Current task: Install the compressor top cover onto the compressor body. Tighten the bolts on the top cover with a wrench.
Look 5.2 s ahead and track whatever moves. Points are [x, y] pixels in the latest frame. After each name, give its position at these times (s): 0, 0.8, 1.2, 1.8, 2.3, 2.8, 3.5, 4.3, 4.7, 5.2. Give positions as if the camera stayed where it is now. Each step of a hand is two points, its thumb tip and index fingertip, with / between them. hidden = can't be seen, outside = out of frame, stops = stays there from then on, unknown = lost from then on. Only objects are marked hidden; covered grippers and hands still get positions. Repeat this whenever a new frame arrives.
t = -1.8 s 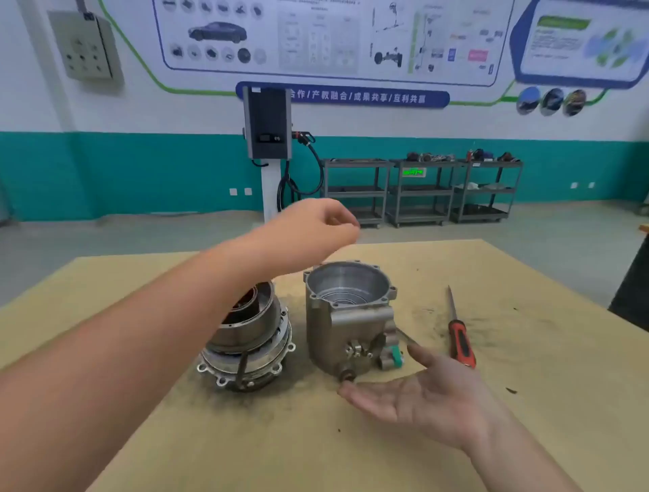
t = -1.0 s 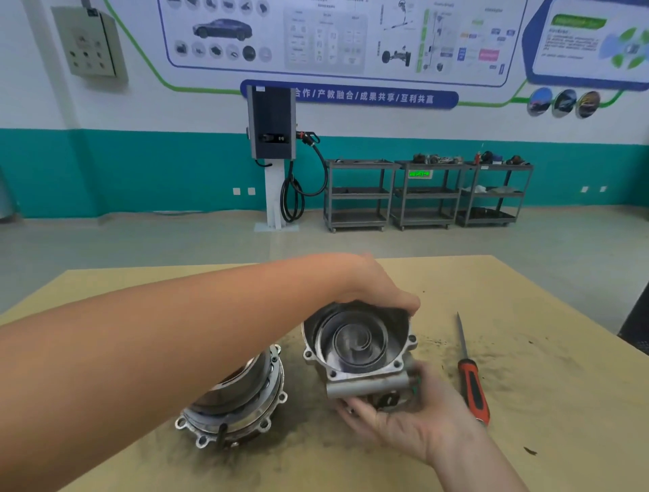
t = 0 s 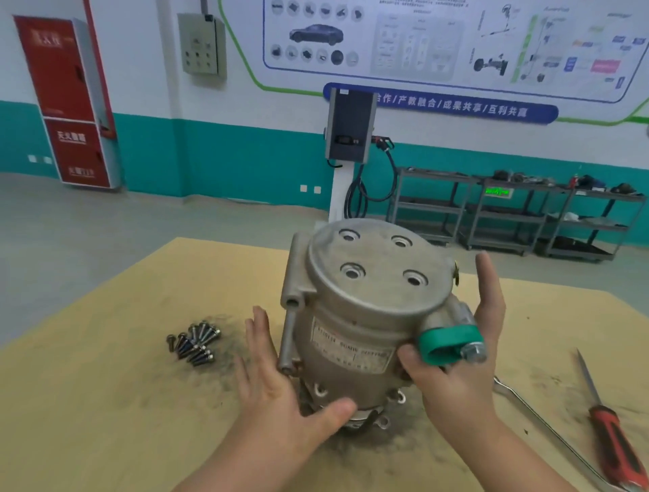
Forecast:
gray compressor top cover with green cap: [367, 309] [347, 308] [367, 308] [413, 296] [409, 284] [410, 285] [408, 285] [404, 293] [394, 294] [390, 293]
round compressor body with scroll: [355, 416] [355, 416] [357, 380] [397, 352] [392, 338] [393, 343] [390, 341] [383, 348] [381, 350] [378, 359]
silver ring wrench: [553, 433] [553, 433] [553, 433] [553, 433] [553, 433] [553, 433] [553, 433] [553, 433] [553, 433] [541, 418]
left hand: [355, 412]/[241, 310] [342, 353]/[305, 307] [357, 348]/[321, 301] [384, 321]/[351, 305] [375, 320]/[357, 327] [367, 321]/[362, 327] [365, 311]/[354, 325] [382, 256]/[364, 256] [200, 322]/[213, 315] [184, 334]/[187, 332]
right hand: [390, 339]/[460, 253] [431, 327]/[426, 287] [391, 298]/[396, 251] [433, 280]/[457, 251] [428, 278]/[448, 245] [431, 273]/[449, 247] [420, 267]/[450, 245] [425, 256]/[428, 244] [441, 246]/[430, 238] [495, 396]/[517, 393]

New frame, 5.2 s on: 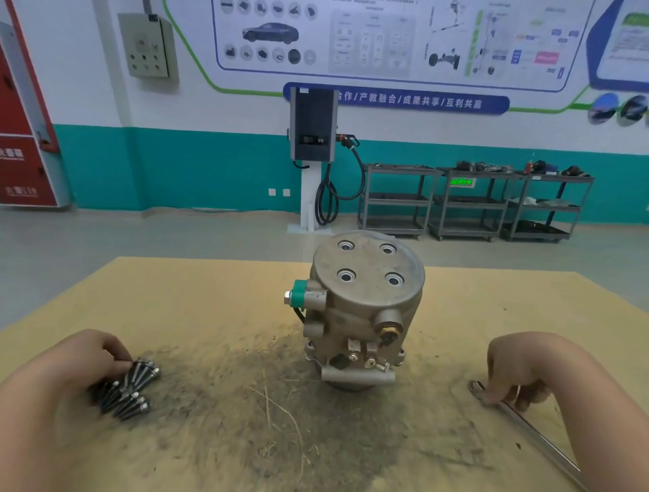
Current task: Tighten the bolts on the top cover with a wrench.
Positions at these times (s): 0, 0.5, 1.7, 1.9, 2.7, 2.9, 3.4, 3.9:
gray compressor top cover with green cap: [360, 306] [360, 306] [348, 304] [349, 304] [351, 304] [354, 307] [357, 307] [375, 305]
silver ring wrench: [535, 434] [488, 324] [434, 322] [436, 322] [445, 321] [449, 322] [451, 318] [487, 281]
pile of dark steel bolts: [127, 389] [151, 378] [194, 379] [193, 379] [186, 377] stops
steel hex bolt: hidden hidden hidden hidden [322, 255] [345, 263] [358, 272] [391, 275]
left hand: [117, 378]/[118, 375] [185, 363]/[181, 338] [206, 341]/[176, 336] [226, 350]/[208, 336] [329, 263]/[325, 250] [358, 272]/[355, 259] [365, 279]/[358, 268] [394, 288]/[395, 270]
right hand: [482, 406]/[504, 399] [457, 272]/[444, 280] [374, 264]/[381, 227] [375, 266]/[382, 228] [376, 268]/[380, 226] [375, 266]/[382, 226] [372, 267]/[382, 229] [523, 213]/[518, 231]

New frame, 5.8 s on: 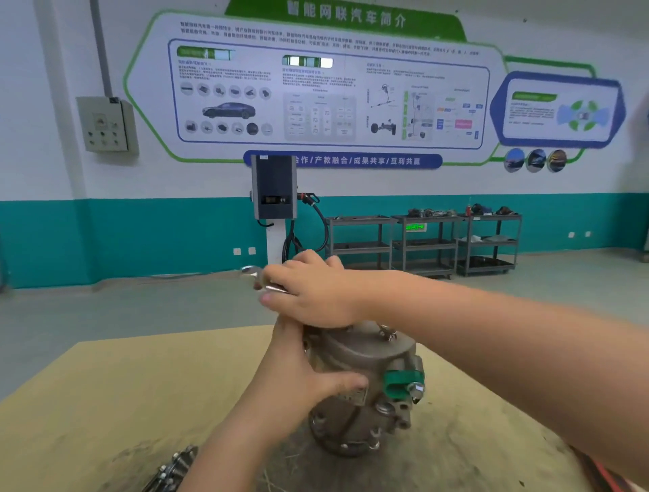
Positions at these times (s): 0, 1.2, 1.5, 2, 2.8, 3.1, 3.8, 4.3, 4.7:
gray compressor top cover with green cap: [360, 375] [373, 361] [376, 358] [367, 357] [352, 363] [368, 357] [351, 366] [364, 367] [356, 364]
round compressor body with scroll: [347, 441] [360, 446] stops
silver ring wrench: [284, 291] [284, 277] [407, 279] [462, 389] [454, 306] [415, 408] [434, 292] [283, 335] [410, 286]
steel hex bolt: [388, 334] [403, 315] [406, 312] [405, 321] [381, 320] [400, 322] [381, 319] stops
right hand: [262, 294]/[270, 293] [259, 282]/[268, 284] [389, 266]/[388, 265] [396, 385]/[373, 376] [465, 293]/[450, 273] [358, 382]/[322, 387] [423, 270]/[437, 261] [276, 331]/[256, 285] [399, 265]/[407, 260]

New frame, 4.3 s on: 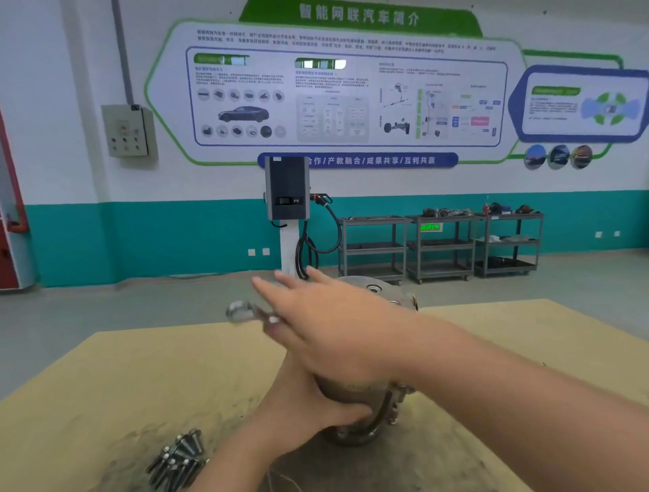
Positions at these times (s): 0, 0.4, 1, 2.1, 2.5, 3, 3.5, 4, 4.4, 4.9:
gray compressor top cover with green cap: [365, 355] [356, 352] [377, 332] [364, 362] [367, 352] [359, 362] [367, 351] [360, 358] stops
silver ring wrench: [279, 318] [414, 275] [298, 354] [305, 268] [474, 303] [301, 274] [492, 387] [322, 276] [322, 263] [326, 268]
steel hex bolt: [385, 309] [385, 310] [402, 304] [401, 306] [401, 307] [404, 305] [408, 302] [387, 302] stops
left hand: [369, 416]/[339, 332] [371, 416]/[329, 319] [303, 336]/[299, 277] [361, 355]/[315, 301] [364, 351]/[310, 293] [359, 352]/[305, 304] [366, 366]/[313, 304] [346, 359]/[302, 305] [358, 352]/[307, 305] [241, 341]/[236, 349]
right hand: [271, 313]/[254, 269] [402, 254]/[411, 249] [276, 350]/[254, 298] [299, 261]/[300, 254] [458, 293]/[438, 271] [297, 269]/[289, 251] [419, 319]/[398, 283] [308, 277]/[301, 261] [309, 262]/[320, 278] [307, 264]/[321, 281]

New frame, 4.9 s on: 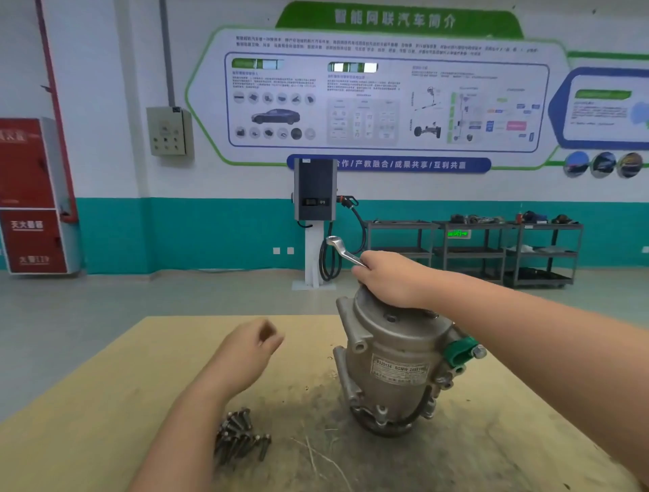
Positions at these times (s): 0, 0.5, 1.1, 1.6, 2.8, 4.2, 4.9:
silver ring wrench: [370, 269] [376, 273] [395, 270] [380, 271] [405, 259] [387, 273] [350, 270]
steel hex bolt: hidden [247, 420] [401, 313] [396, 315] [400, 318] [390, 318] [397, 315]
left hand: [287, 331]/[283, 338] [247, 412]/[243, 414] [394, 302]/[391, 306] [395, 308]/[393, 311] [403, 352]/[375, 294] [394, 361]/[357, 302] [390, 367]/[358, 311]
right hand: [352, 264]/[365, 280] [350, 247]/[348, 263] [362, 243]/[360, 263] [355, 241]/[349, 259] [405, 230]/[403, 233] [379, 269]/[378, 277] [327, 265]/[323, 251]

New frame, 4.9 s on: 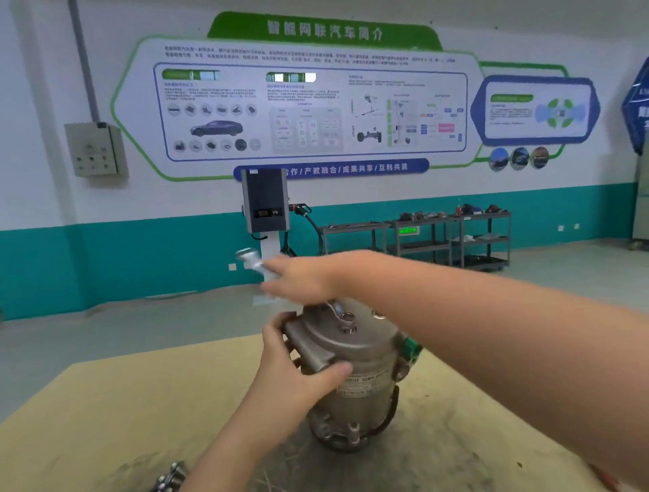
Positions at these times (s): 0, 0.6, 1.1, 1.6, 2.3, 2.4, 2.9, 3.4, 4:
gray compressor top cover with green cap: [355, 365] [346, 334] [341, 362] [354, 370] [345, 353] [355, 337] [356, 361] [365, 332] [348, 363]
silver ring wrench: [294, 284] [356, 428] [386, 290] [238, 326] [423, 428] [311, 413] [375, 285] [288, 389] [455, 365]
left hand: [342, 382]/[304, 327] [325, 349]/[303, 340] [335, 381]/[294, 316] [317, 342]/[304, 342] [353, 371]/[300, 318] [346, 370]/[303, 339] [364, 372]/[310, 318] [340, 378]/[322, 341] [365, 377]/[305, 320]
right hand: [268, 282]/[265, 267] [295, 402]/[251, 383] [385, 277]/[374, 261] [260, 331]/[247, 329] [335, 355]/[321, 410] [293, 416]/[259, 415] [368, 271]/[372, 283] [260, 369]/[238, 352] [404, 344]/[371, 304]

